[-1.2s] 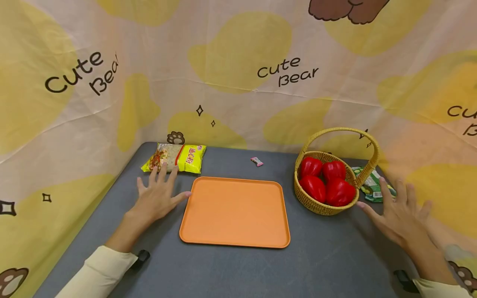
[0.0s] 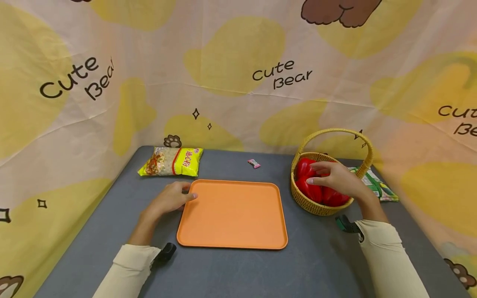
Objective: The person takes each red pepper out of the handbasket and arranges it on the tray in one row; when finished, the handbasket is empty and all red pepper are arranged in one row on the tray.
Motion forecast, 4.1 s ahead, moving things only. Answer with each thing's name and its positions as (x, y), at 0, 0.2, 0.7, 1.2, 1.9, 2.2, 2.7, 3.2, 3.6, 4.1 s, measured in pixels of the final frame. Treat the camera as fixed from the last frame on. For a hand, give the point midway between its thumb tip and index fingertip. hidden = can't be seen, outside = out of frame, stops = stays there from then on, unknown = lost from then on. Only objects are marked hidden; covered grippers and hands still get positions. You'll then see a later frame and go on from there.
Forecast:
red bell pepper: (309, 189) (309, 189) (310, 190) (310, 190) (310, 187) (312, 186) (303, 179) (266, 183) (242, 184) (218, 184)
right hand: (306, 174) (302, 175) (299, 180) (299, 184) (305, 180) (308, 178) (303, 177) (267, 182) (242, 184) (219, 184)

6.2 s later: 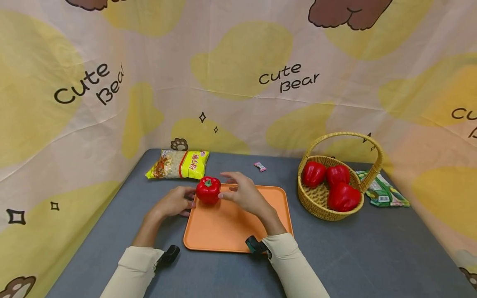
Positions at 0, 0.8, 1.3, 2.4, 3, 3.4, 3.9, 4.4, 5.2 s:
red bell pepper: (344, 198) (344, 198) (344, 198) (342, 198) (336, 197) (331, 197) (330, 197) (328, 196) (325, 195)
right hand: (216, 185) (260, 174) (300, 170) (344, 179) (336, 184) (330, 187) (326, 190) (324, 188) (322, 191)

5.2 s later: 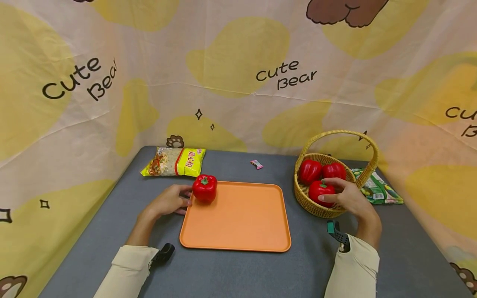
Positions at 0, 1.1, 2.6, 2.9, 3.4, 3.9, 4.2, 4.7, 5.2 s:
red bell pepper: (322, 193) (301, 180) (233, 185) (231, 188) stops
right hand: (319, 188) (298, 173) (230, 183) (227, 186) (227, 188) (228, 188) (228, 188) (233, 185) (247, 176)

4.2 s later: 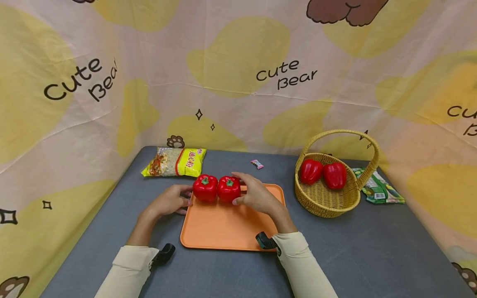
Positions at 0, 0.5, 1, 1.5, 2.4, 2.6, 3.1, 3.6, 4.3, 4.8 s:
right hand: (229, 188) (234, 185) (248, 176) (275, 176) (320, 157) (322, 156) (324, 161) (324, 165) (327, 173) (327, 176)

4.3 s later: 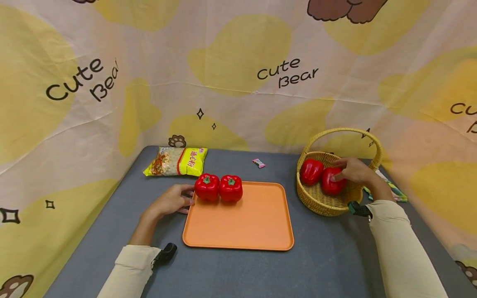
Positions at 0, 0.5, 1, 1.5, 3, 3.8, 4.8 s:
red bell pepper: (333, 180) (332, 181) (334, 178) (332, 178) (271, 185) (257, 187) (255, 190)
right hand: (329, 172) (329, 175) (329, 169) (328, 168) (269, 181) (255, 184) (253, 189)

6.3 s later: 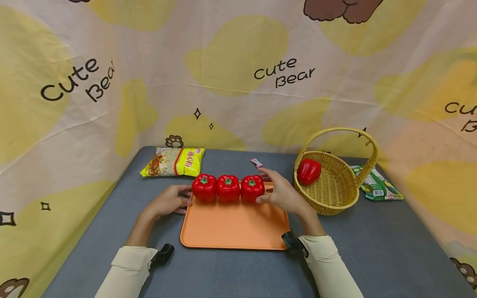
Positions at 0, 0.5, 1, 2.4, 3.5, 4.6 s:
red bell pepper: (309, 171) (309, 171) (309, 171) (308, 171) (313, 170) (326, 176)
right hand: (254, 184) (272, 181) (306, 171) (312, 163) (315, 164) (326, 170)

